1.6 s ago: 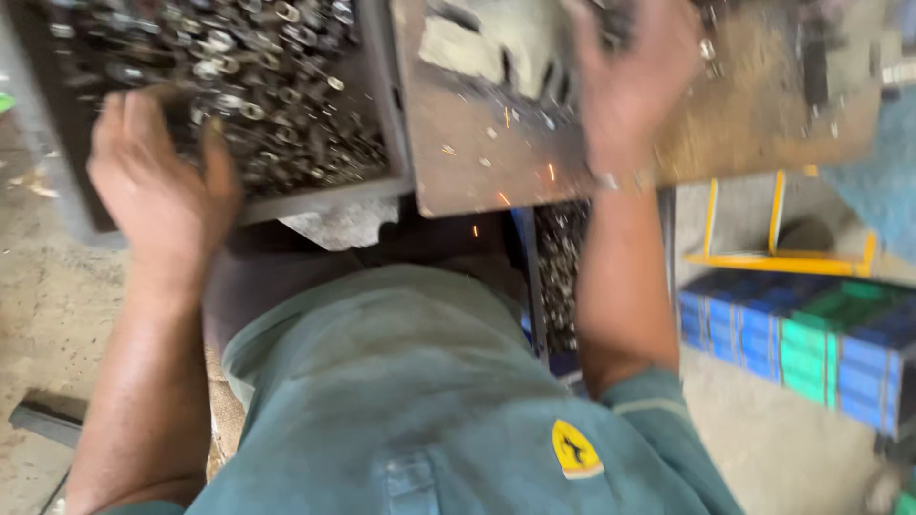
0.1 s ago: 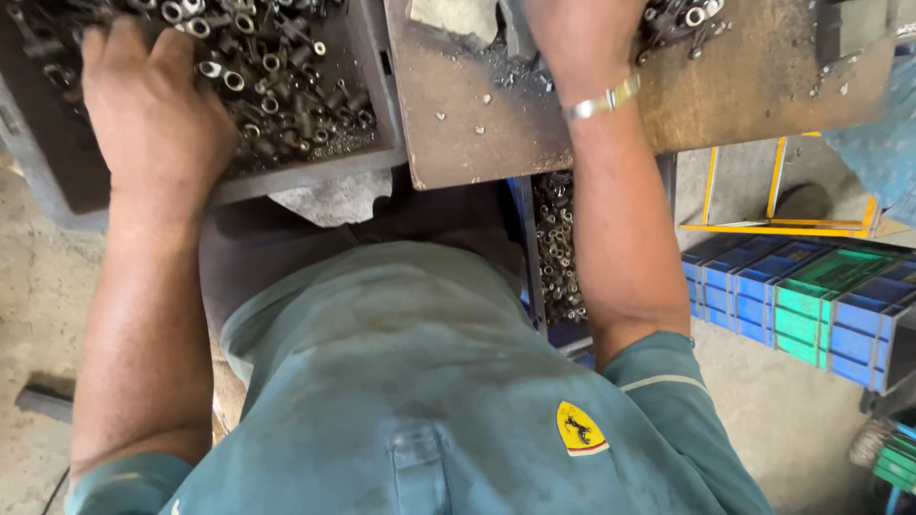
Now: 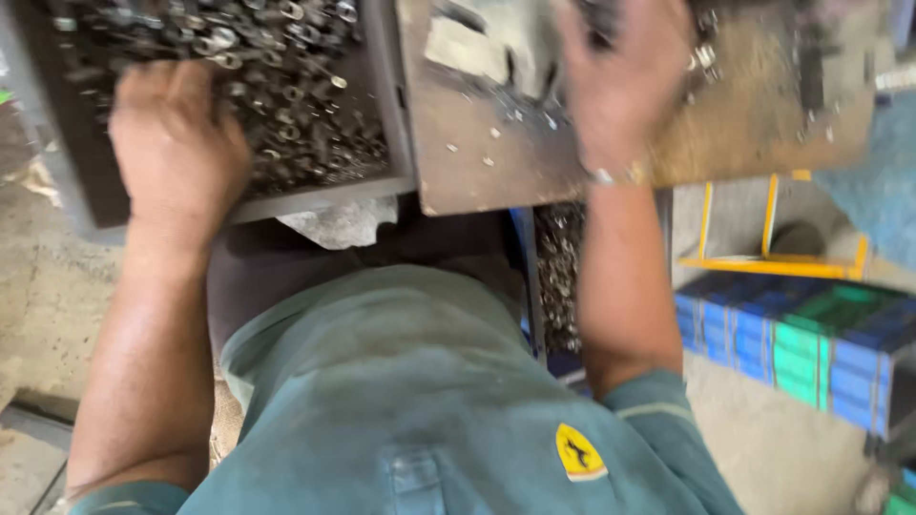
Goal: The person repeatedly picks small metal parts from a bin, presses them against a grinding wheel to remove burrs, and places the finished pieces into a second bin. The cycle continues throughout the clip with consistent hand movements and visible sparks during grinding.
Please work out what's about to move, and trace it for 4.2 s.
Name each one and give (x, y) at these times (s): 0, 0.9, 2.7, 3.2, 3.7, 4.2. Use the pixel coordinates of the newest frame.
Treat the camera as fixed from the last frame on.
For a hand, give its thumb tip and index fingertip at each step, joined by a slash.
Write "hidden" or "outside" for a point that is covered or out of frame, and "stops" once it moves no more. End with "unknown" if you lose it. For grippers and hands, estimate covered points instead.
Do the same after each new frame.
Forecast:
small dark metal lever part: hidden hidden (186, 176) (323, 111) (478, 68) (610, 32)
left hand: (209, 117)/(210, 91) (349, 95)/(337, 39) (220, 175)/(210, 159) (351, 129)/(341, 72) (209, 106)/(195, 86) (190, 107)/(190, 76)
right hand: (569, 17)/outside (489, 124)/(505, 113) (600, 27)/(641, 16) (522, 75)/(554, 48) unknown

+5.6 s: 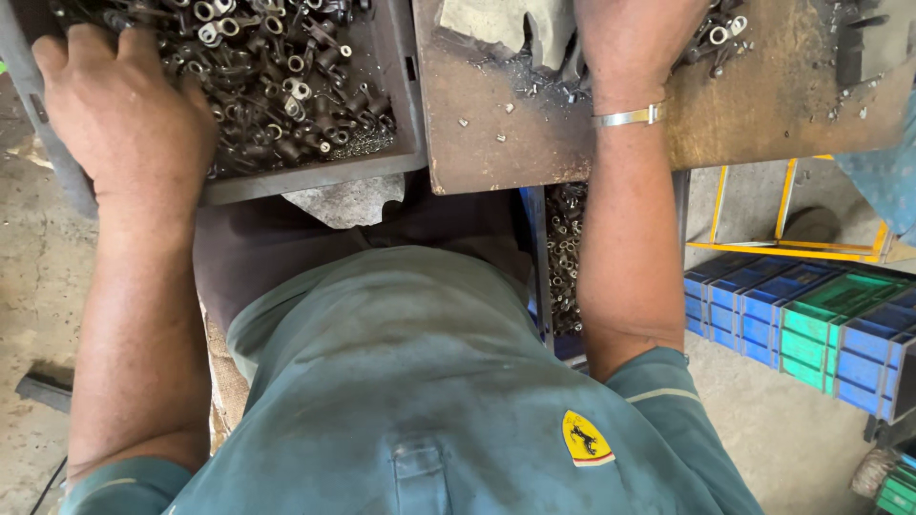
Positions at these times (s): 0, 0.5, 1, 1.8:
small dark metal lever part: hidden (243, 116) (366, 140) (522, 125)
left hand: (163, 109)/(136, 82) (262, 116)/(270, 92) (409, 135)/(398, 105) (522, 148)/(510, 84)

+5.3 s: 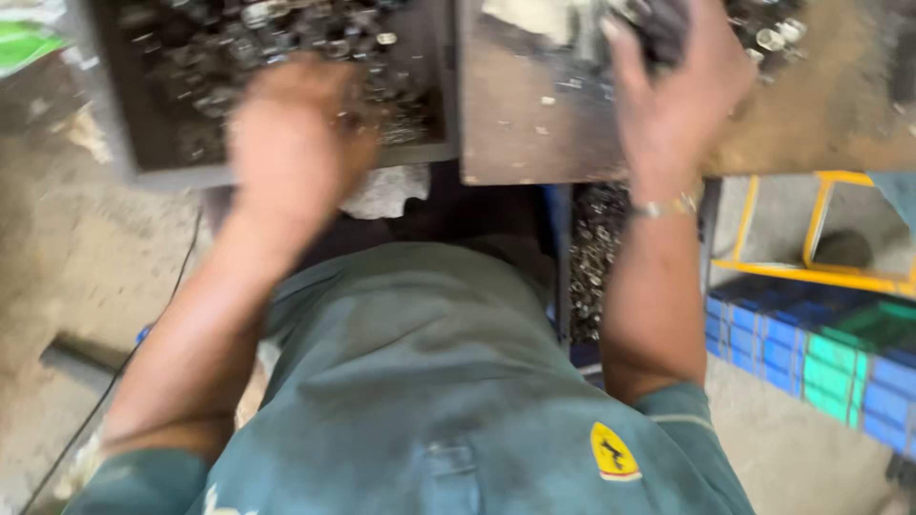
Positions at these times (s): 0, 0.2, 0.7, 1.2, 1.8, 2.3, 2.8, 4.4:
left hand: (372, 118)/(354, 72) (323, 118)/(294, 82) (289, 130)/(277, 106) (326, 106)/(310, 82) (321, 91)/(285, 59) (300, 112)/(259, 89) (290, 95)/(279, 67) (195, 81)/(189, 62)

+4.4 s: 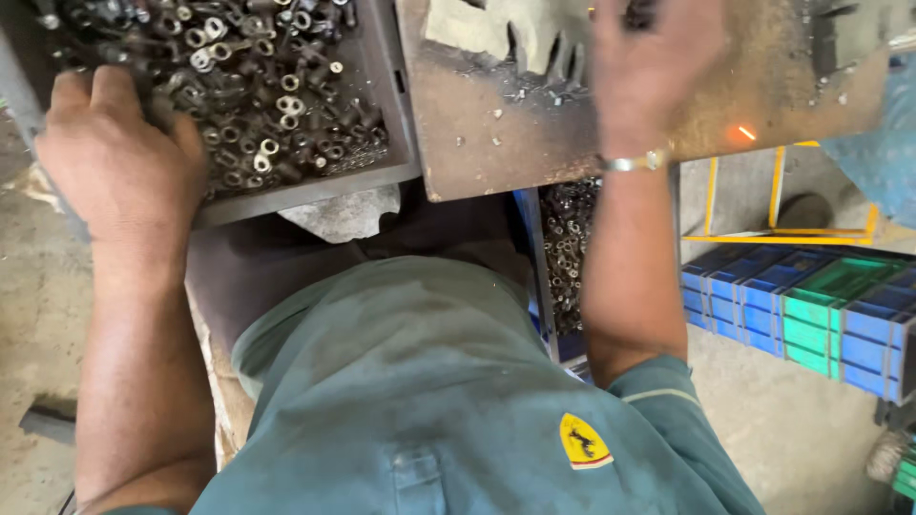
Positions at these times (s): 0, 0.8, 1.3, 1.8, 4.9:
left hand: (149, 129)/(140, 112) (206, 80)/(182, 44) (193, 93)/(171, 77) (196, 67)/(182, 52) (227, 106)/(199, 91)

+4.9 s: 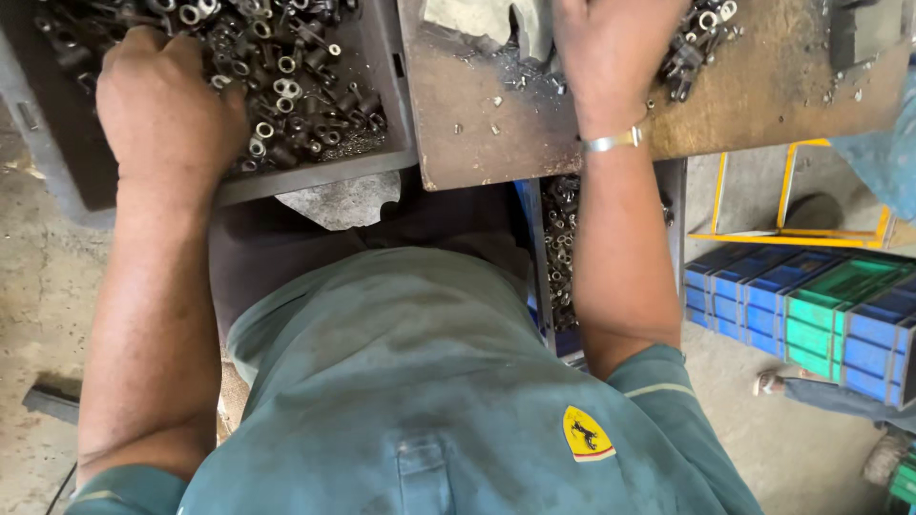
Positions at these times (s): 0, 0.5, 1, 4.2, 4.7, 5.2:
left hand: (225, 88)/(195, 72) (225, 99)/(195, 91) (224, 79)/(196, 50) (252, 119)/(261, 93) (255, 128)/(265, 93) (249, 80)/(221, 46)

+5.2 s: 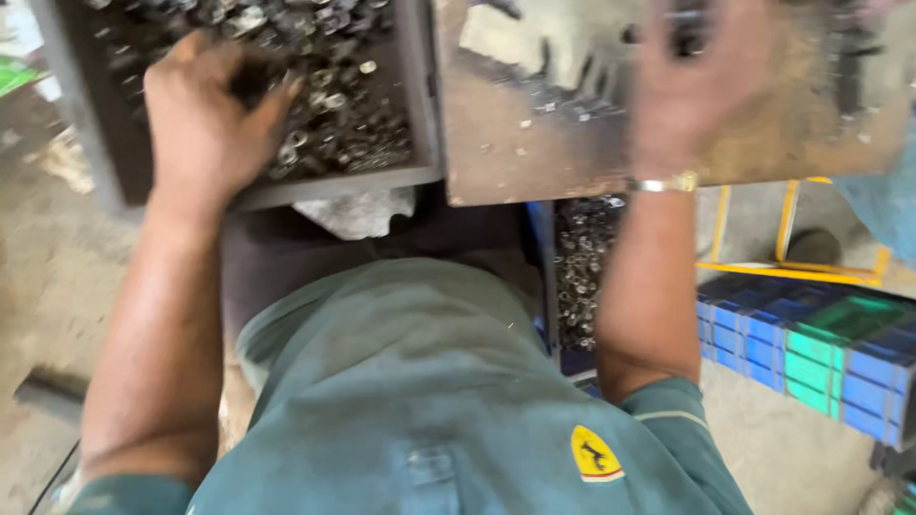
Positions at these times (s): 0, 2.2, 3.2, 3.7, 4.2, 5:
left hand: (284, 91)/(262, 57) (370, 151)/(360, 120) (217, 120)/(202, 96) (241, 109)/(198, 88) (224, 105)/(213, 90) (383, 133)/(361, 102)
right hand: outside (646, 59)/(718, 45) unknown

